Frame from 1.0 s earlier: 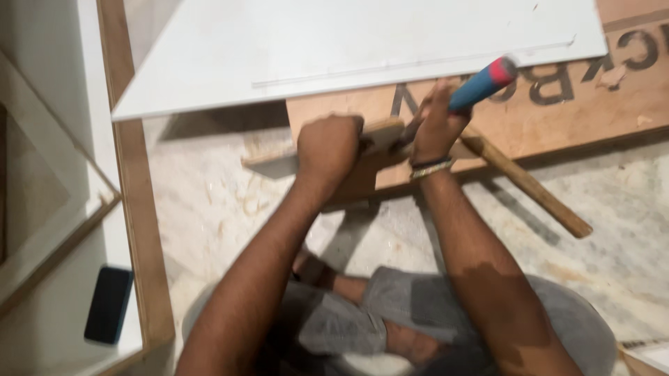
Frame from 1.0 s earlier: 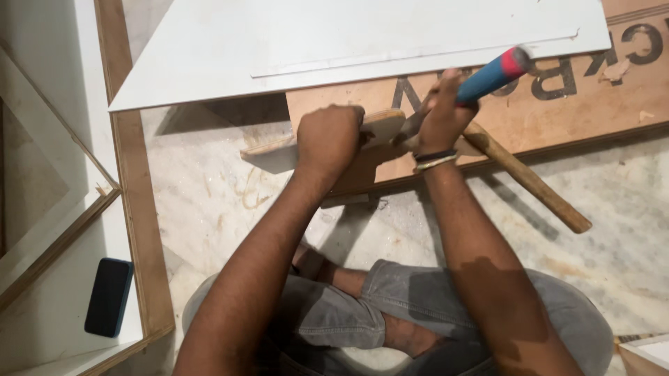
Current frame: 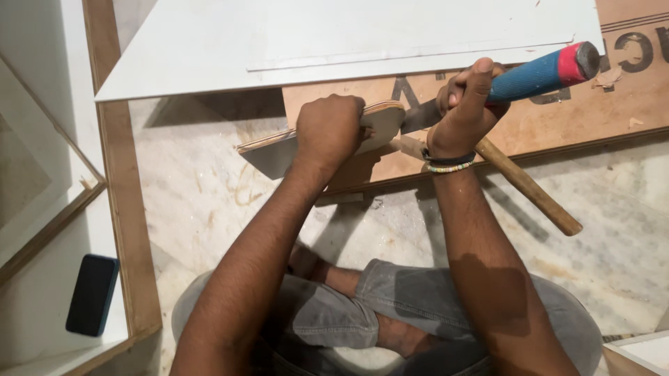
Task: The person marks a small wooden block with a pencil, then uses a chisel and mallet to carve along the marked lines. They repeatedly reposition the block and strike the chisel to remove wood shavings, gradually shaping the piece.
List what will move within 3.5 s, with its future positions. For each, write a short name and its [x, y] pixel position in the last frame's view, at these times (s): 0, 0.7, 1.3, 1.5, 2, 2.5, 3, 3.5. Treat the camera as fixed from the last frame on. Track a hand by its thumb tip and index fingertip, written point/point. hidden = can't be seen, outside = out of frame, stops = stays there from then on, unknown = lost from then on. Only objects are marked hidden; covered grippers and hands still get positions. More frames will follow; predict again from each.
small white laminated plywood piece: [320, 143] [326, 143] [328, 142] [325, 141] [304, 125] [322, 137] [330, 136] [333, 138]
chisel with blue and red handle: [486, 89] [471, 93] [469, 97] [552, 118] [428, 98] [407, 116] stops
wooden-handled hammer: [506, 168] [506, 168] [506, 168] [506, 168] [506, 168] [516, 153] outside [548, 162]
left hand: [372, 134]/[356, 125] [371, 139]/[357, 131] [374, 137]/[359, 128] [371, 133]/[357, 125] [346, 103]/[318, 56] [370, 141]/[341, 104] [385, 155]/[357, 112] [388, 154]/[359, 113]
right hand: [485, 61]/[468, 88] [464, 65]/[458, 86] [457, 63]/[453, 78] [551, 73]/[524, 81] [420, 95]/[432, 76] [532, 192]/[548, 181] [650, 138]/[620, 150] [530, 174]/[529, 194]

